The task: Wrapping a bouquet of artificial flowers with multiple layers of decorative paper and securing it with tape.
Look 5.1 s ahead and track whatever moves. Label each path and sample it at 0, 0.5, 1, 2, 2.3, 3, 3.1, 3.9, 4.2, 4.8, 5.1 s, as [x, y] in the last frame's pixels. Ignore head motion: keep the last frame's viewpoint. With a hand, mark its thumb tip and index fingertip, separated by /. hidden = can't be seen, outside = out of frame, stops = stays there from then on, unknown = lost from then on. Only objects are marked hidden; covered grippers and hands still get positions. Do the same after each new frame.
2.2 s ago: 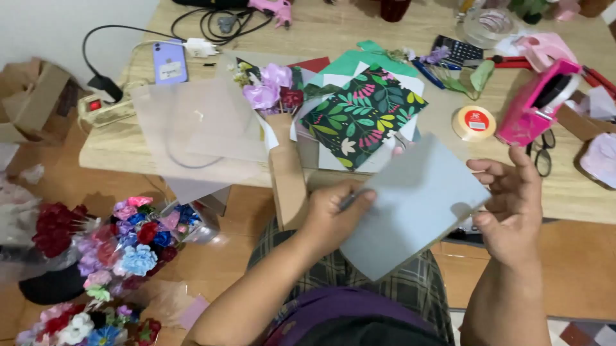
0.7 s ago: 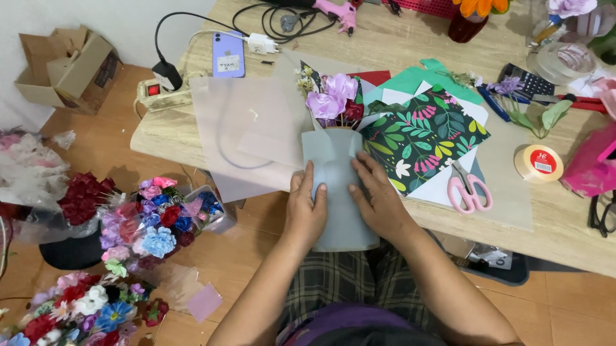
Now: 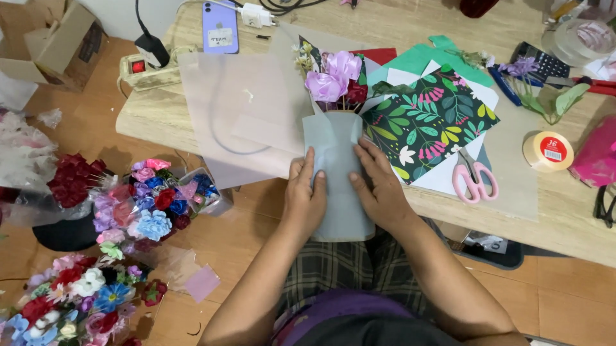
artificial flower bouquet with cardboard base: [336, 115] [336, 115] [341, 117] [398, 123] [407, 129] [429, 161] [402, 168] [316, 174] [332, 185] [361, 195] [372, 193]
pale blue-gray wrapping sheet: [337, 178] [337, 176] [344, 178] [386, 209] [394, 222] [404, 262] [385, 305] [332, 258] [344, 274] [365, 284] [377, 283]
pale blue-gray wrapping sheet: hidden hidden hidden [490, 161] [513, 180] [609, 231] [550, 209] [512, 161] [516, 148] [471, 134] [558, 231]
left hand: [317, 173]/[309, 148] [317, 172]/[311, 148] [325, 180]/[322, 153] [354, 208]/[358, 175] [364, 224]/[364, 184] [417, 288]/[398, 227] [422, 297]/[391, 234] [352, 239]/[324, 209] [361, 246]/[340, 223] [390, 260]/[368, 236] [396, 255]/[370, 236]
right hand: [353, 174]/[355, 145] [352, 171]/[355, 142] [363, 175]/[365, 145] [422, 227]/[423, 187] [434, 236]/[432, 204] [408, 263]/[436, 238] [388, 261]/[408, 243] [480, 213]/[483, 212] [490, 150]/[493, 150] [479, 151]/[502, 140] [376, 257]/[397, 235]

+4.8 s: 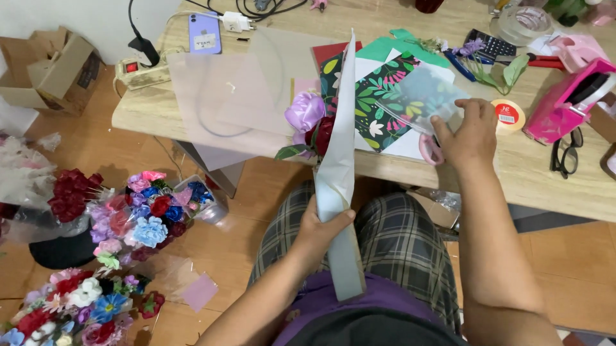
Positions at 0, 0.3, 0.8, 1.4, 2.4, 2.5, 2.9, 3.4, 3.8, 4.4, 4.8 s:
artificial flower bouquet with cardboard base: [332, 161] [340, 156] [353, 158] [194, 136] [263, 131] [264, 132] [242, 131] [210, 121] [284, 88] [297, 88] [311, 91]
pale blue-gray wrapping sheet: [341, 240] [349, 234] [353, 241] [247, 188] [298, 196] [302, 199] [289, 198] [278, 195] [322, 159] [329, 158] [337, 159]
pale blue-gray wrapping sheet: [422, 99] [441, 108] [441, 108] [530, 67] outside [370, 39] [306, 105] [317, 60] [354, 89] [368, 94] [368, 94]
pink-handled scissors: [430, 146] [430, 146] [430, 146] [430, 146] [430, 146] [430, 146] [430, 146] [430, 146] [430, 146] [459, 132] [411, 128]
left hand: [360, 212]/[343, 200] [365, 209]/[345, 201] [379, 227]/[338, 192] [243, 166]/[234, 154] [298, 173]/[293, 162] [303, 174]/[295, 159] [289, 172]/[290, 158] [265, 171]/[279, 148] [318, 127]/[322, 115] [331, 129]/[326, 118] [351, 132]/[331, 115]
right hand: [437, 119]/[455, 108] [344, 206]/[360, 182] [371, 198]/[377, 196] [512, 94]/[577, 59] [423, 76]/[420, 64] [367, 110]/[355, 100] [323, 165]/[307, 145] [337, 123]/[324, 123] [378, 145]/[363, 126] [447, 141]/[467, 125] [404, 147]/[414, 135]

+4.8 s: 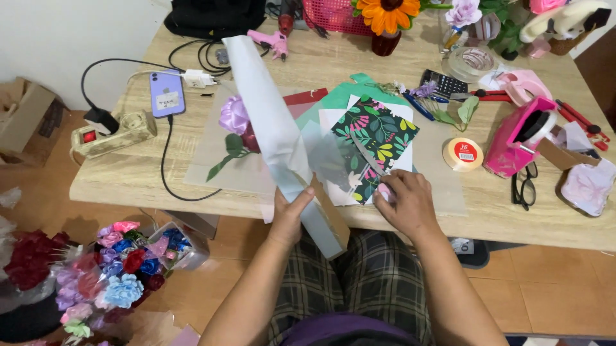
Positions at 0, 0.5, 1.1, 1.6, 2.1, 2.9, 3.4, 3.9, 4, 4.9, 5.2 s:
artificial flower bouquet with cardboard base: [277, 149] [285, 155] [323, 242] [279, 320] outside outside [336, 309] [348, 305] [325, 292] [221, 343] [237, 308]
pale blue-gray wrapping sheet: [310, 213] [337, 237] [365, 341] outside outside outside outside outside outside outside outside
pink-handled scissors: [379, 175] [391, 186] stops
left hand: [320, 188]/[300, 168] [353, 217]/[333, 179] outside/[345, 246] outside outside outside outside/[347, 313] outside/[353, 318] [354, 343]/[333, 293] outside outside/[342, 336]
right hand: [375, 195]/[383, 181] [355, 259]/[365, 215] outside/[401, 307] outside outside outside outside outside outside outside outside

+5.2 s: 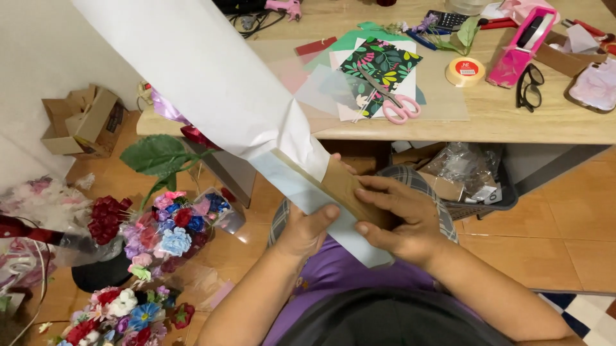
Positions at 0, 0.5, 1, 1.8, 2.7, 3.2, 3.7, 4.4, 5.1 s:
artificial flower bouquet with cardboard base: [255, 120] [248, 121] [245, 127] [271, 91] [282, 89] [275, 92] [281, 92] [252, 101] [272, 73]
pale blue-gray wrapping sheet: [322, 207] [314, 207] [316, 206] [332, 149] [337, 144] [336, 146] [339, 145] [325, 146] [312, 137]
hot pink tape dispenser: [521, 47] [521, 47] [521, 47] [522, 35] [505, 60] [509, 61] [512, 57] [515, 61] [495, 50]
left hand: [343, 211]/[337, 158] [345, 209]/[334, 164] [351, 207]/[334, 168] [349, 142]/[344, 121] [358, 140]/[353, 118] [354, 139]/[349, 117] [357, 138]/[352, 117] [341, 138]/[338, 118] [329, 130]/[330, 114]
right hand: [354, 226]/[357, 191] [349, 227]/[349, 196] [355, 212]/[360, 205] [503, 57]/[568, 28] [536, 74]/[540, 84] [545, 70]/[541, 74] [531, 86]/[530, 94] [522, 91]/[522, 85] [451, 87]/[453, 89]

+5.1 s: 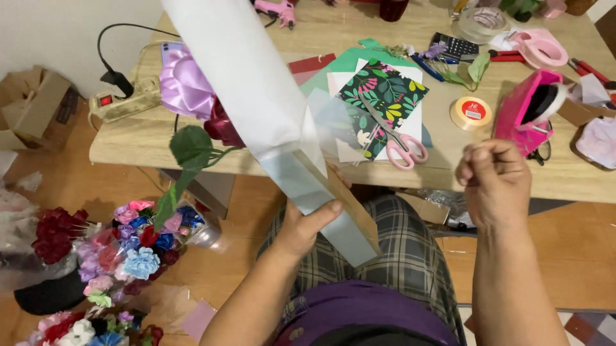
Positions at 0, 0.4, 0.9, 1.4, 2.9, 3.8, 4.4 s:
artificial flower bouquet with cardboard base: [269, 125] [294, 137] [309, 142] [316, 149] [240, 177] [276, 171] [285, 203]
pale blue-gray wrapping sheet: [318, 207] [329, 223] [338, 229] [344, 235] [341, 242] [361, 180] [364, 196]
left hand: [339, 202]/[339, 177] [356, 226]/[348, 191] [366, 234]/[359, 197] [373, 232]/[370, 201] [370, 251]/[359, 187] [357, 242]/[353, 204] [356, 200]/[354, 214]
right hand: [476, 151]/[478, 153] [381, 251]/[371, 219] [366, 244]/[382, 227] [368, 245]/[386, 218] [371, 251]/[384, 202] [384, 219]/[401, 194] [381, 213]/[380, 209]

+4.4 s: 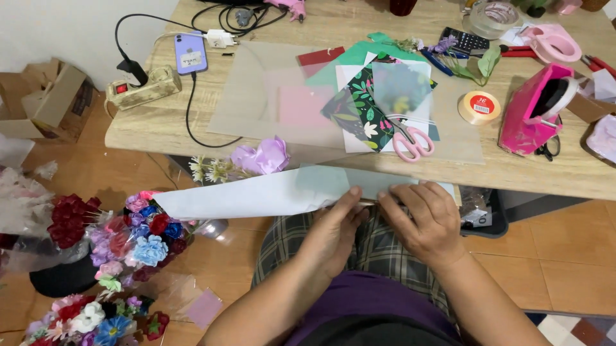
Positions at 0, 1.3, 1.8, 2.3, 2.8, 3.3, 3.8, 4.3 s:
artificial flower bouquet with cardboard base: [289, 187] [266, 192] [282, 182] [284, 181] [280, 182] [285, 179] [271, 195] [266, 215]
pale blue-gray wrapping sheet: [366, 183] [339, 168] [351, 162] [352, 162] [349, 163] [356, 160] [345, 165] [332, 163]
hot pink tape dispenser: [535, 110] [540, 103] [523, 102] [521, 99] [521, 99] [521, 99] [529, 98] [540, 95]
left hand: [357, 186]/[356, 200] [337, 185]/[323, 171] [349, 179]/[332, 161] [353, 179]/[343, 164] [350, 180]/[343, 165] [357, 177]/[350, 166] [347, 190]/[328, 167] [341, 187]/[326, 163]
right hand: [382, 200]/[381, 196] [507, 132]/[596, 111] [527, 137]/[593, 101] [559, 116]/[557, 119] [556, 113]/[558, 119] [554, 130]/[557, 134] [551, 138]/[552, 142] [409, 175]/[414, 166]

